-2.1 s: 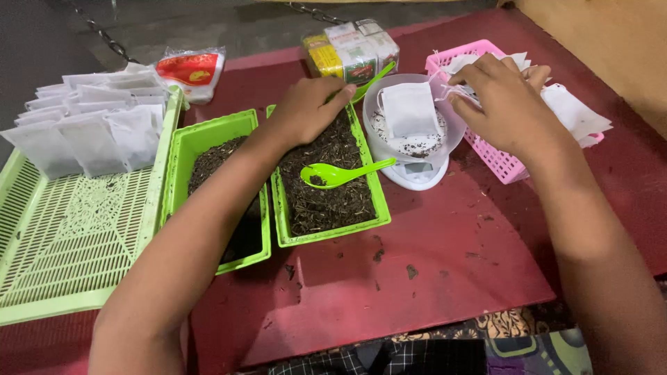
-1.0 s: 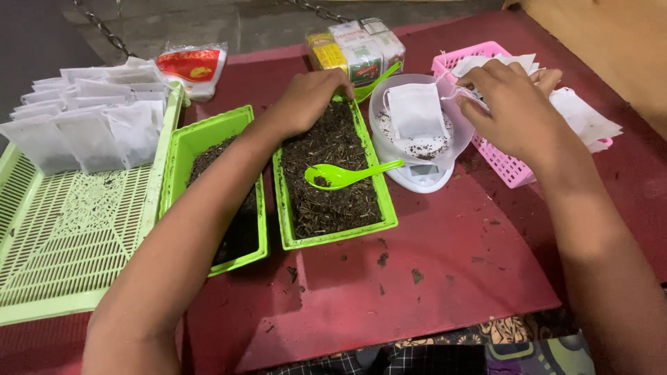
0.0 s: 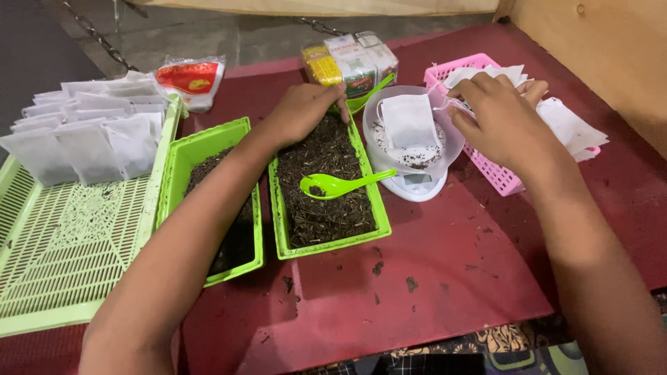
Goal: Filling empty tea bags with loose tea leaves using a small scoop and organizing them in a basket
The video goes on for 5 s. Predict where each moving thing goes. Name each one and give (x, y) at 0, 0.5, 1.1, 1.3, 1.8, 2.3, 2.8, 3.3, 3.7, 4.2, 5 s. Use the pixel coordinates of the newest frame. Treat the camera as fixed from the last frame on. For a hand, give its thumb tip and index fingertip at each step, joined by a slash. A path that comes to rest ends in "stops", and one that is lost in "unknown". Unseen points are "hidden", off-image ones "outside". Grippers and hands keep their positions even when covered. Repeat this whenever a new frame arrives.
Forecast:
filled white tea bag: (407, 122) (407, 122) (407, 122) (407, 122) (407, 122) (407, 122) (407, 122) (407, 122) (407, 120) (400, 118) (204, 158)
left hand: (342, 82)/(350, 121) (339, 75)/(350, 123) (338, 75)/(351, 121) (339, 75)/(348, 125) (338, 73)/(352, 118) (342, 75)/(355, 126) (341, 75)/(353, 123) (348, 83)/(348, 131) (356, 109)/(345, 108) (375, 87)/(353, 89) (166, 151)/(174, 144)
right hand: (453, 110)/(456, 102) (455, 107)/(456, 105) (454, 108)/(456, 103) (453, 107)/(455, 102) (455, 108)/(455, 103) (453, 109)/(456, 101) (453, 110)/(457, 104) (457, 107)/(459, 104) (429, 117)/(426, 123) (419, 126)/(421, 119) (228, 141)/(208, 132)

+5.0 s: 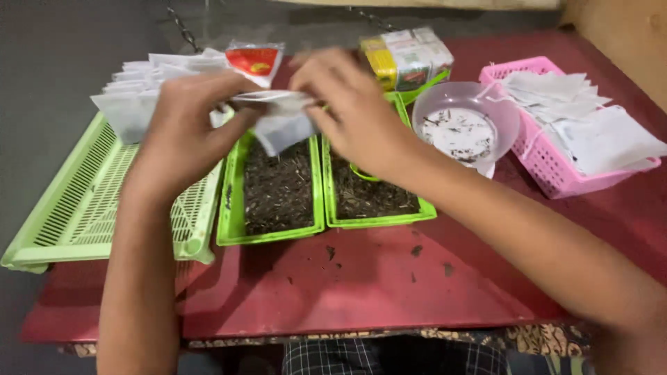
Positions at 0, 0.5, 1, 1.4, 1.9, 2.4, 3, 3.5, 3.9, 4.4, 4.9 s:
filled white tea bag: (281, 121) (178, 143) (180, 139) (137, 130) (111, 129) (128, 124) stops
left hand: (259, 108)/(267, 102) (149, 133)/(163, 137) (161, 127)/(165, 128) (128, 145)/(111, 148) (120, 181)/(120, 171) (125, 178)/(122, 169) (320, 147)/(320, 133) (535, 112)/(548, 98) (572, 106)/(555, 87) (539, 96)/(549, 95) (561, 68)/(553, 74)
right hand: (308, 106)/(295, 94) (183, 139)/(159, 130) (210, 136)/(171, 140) (167, 126)/(141, 124) (137, 134)/(124, 125) unknown

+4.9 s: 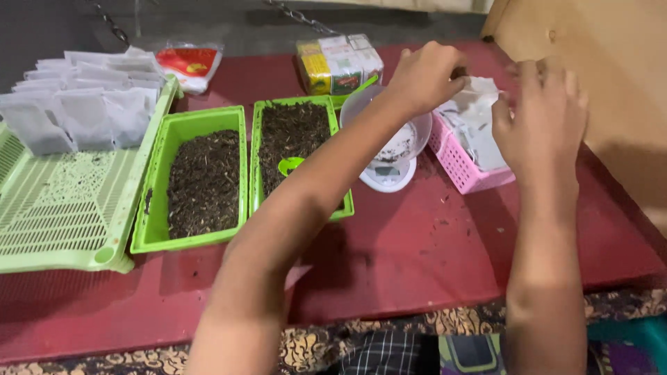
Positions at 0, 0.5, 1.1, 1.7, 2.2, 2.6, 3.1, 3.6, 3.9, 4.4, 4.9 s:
white drawstring tea bag: (469, 94) (376, 95) (273, 119) (268, 140) (296, 151) (295, 162) (288, 155) (288, 160) (297, 166) (297, 159) (295, 170)
left hand: (460, 77)/(455, 82) (356, 83)/(360, 75) (266, 132)/(256, 112) (275, 148)/(265, 119) (304, 188)/(290, 148) (276, 154)/(293, 153) (287, 161)/(270, 147) (299, 177)/(293, 174) (312, 195)/(303, 152) (292, 182)/(283, 112) (299, 193)/(307, 146)
right hand: (507, 98)/(514, 74) (362, 189)/(354, 188) (302, 243)/(330, 263) (303, 194)/(290, 172) (319, 171)/(314, 164) (324, 170)/(324, 149) (318, 169)/(314, 168) (322, 166)/(308, 170) (321, 171)/(313, 165) (330, 184)/(326, 157) (315, 171)/(312, 165)

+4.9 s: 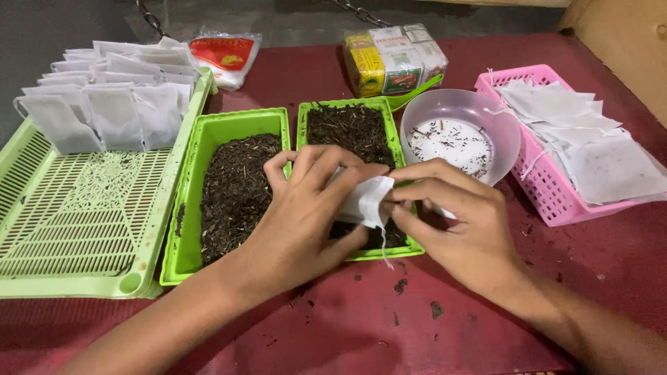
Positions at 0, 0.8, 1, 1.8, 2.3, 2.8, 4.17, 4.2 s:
white drawstring tea bag: (365, 200) (333, 162) (338, 171) (336, 166) (337, 169) (335, 171) stops
green plastic scoop: hidden (380, 163) (386, 145) (376, 168) (380, 170) (383, 167) (398, 171) (399, 171)
left hand: (368, 228)/(386, 172) (340, 191)/(327, 114) (337, 203)/(338, 128) (339, 192)/(340, 127) (343, 195)/(341, 130) (337, 203)/(339, 127) (341, 211)/(341, 124) (342, 211)/(342, 125)
right hand: (390, 202)/(388, 196) (411, 168)/(433, 167) (408, 155)/(432, 159) (402, 177)/(410, 186) (397, 186)/(391, 173) (415, 177)/(397, 167) (432, 161)/(420, 160) (433, 159)/(420, 159)

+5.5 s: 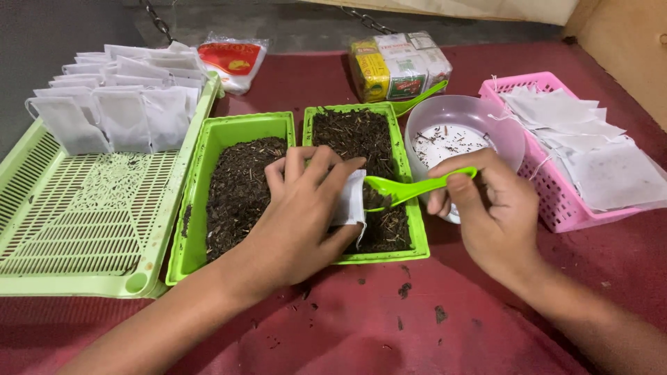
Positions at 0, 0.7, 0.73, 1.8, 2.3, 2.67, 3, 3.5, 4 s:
white drawstring tea bag: (350, 199) (358, 209) (358, 209) (334, 181) (326, 179) (329, 181) (333, 180) (334, 184) (334, 190)
green plastic scoop: (406, 190) (395, 212) (395, 212) (396, 168) (425, 178) (420, 180) (430, 177) (413, 174) (394, 177)
left hand: (357, 226)/(365, 162) (371, 234)/(387, 178) (370, 232)/(388, 178) (347, 179)/(359, 171) (338, 170)/(341, 165) (340, 173)/(341, 171) (341, 177)/(343, 172) (345, 181)/(347, 174) (340, 170)/(343, 163)
right hand: (451, 172)/(434, 173) (392, 227)/(401, 208) (392, 229)/(398, 209) (418, 175)/(441, 195) (445, 177)/(465, 207) (447, 174)/(458, 198) (455, 175)/(484, 201) (438, 174)/(456, 194) (415, 174)/(424, 182)

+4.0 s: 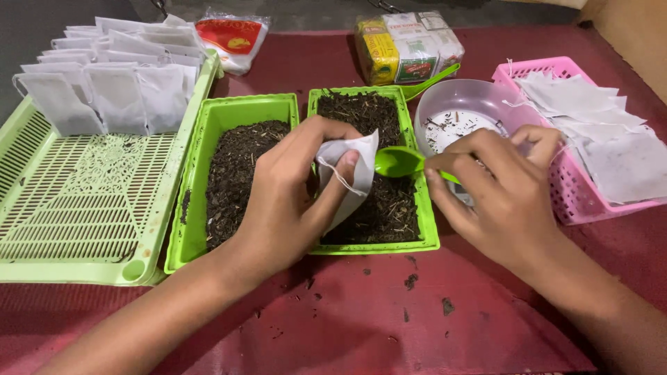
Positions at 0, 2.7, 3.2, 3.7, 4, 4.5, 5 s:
white drawstring tea bag: (347, 177) (378, 146) (378, 147) (383, 146) (386, 148) (395, 174) (467, 146)
green plastic scoop: (409, 164) (429, 180) stops
left hand: (354, 155)/(356, 148) (367, 166)/(348, 174) (368, 169)/(351, 170) (371, 169)/(356, 171) (376, 168)/(353, 178) (382, 184)/(384, 171) (402, 213)/(397, 200)
right hand: (430, 161)/(440, 170) outside unknown

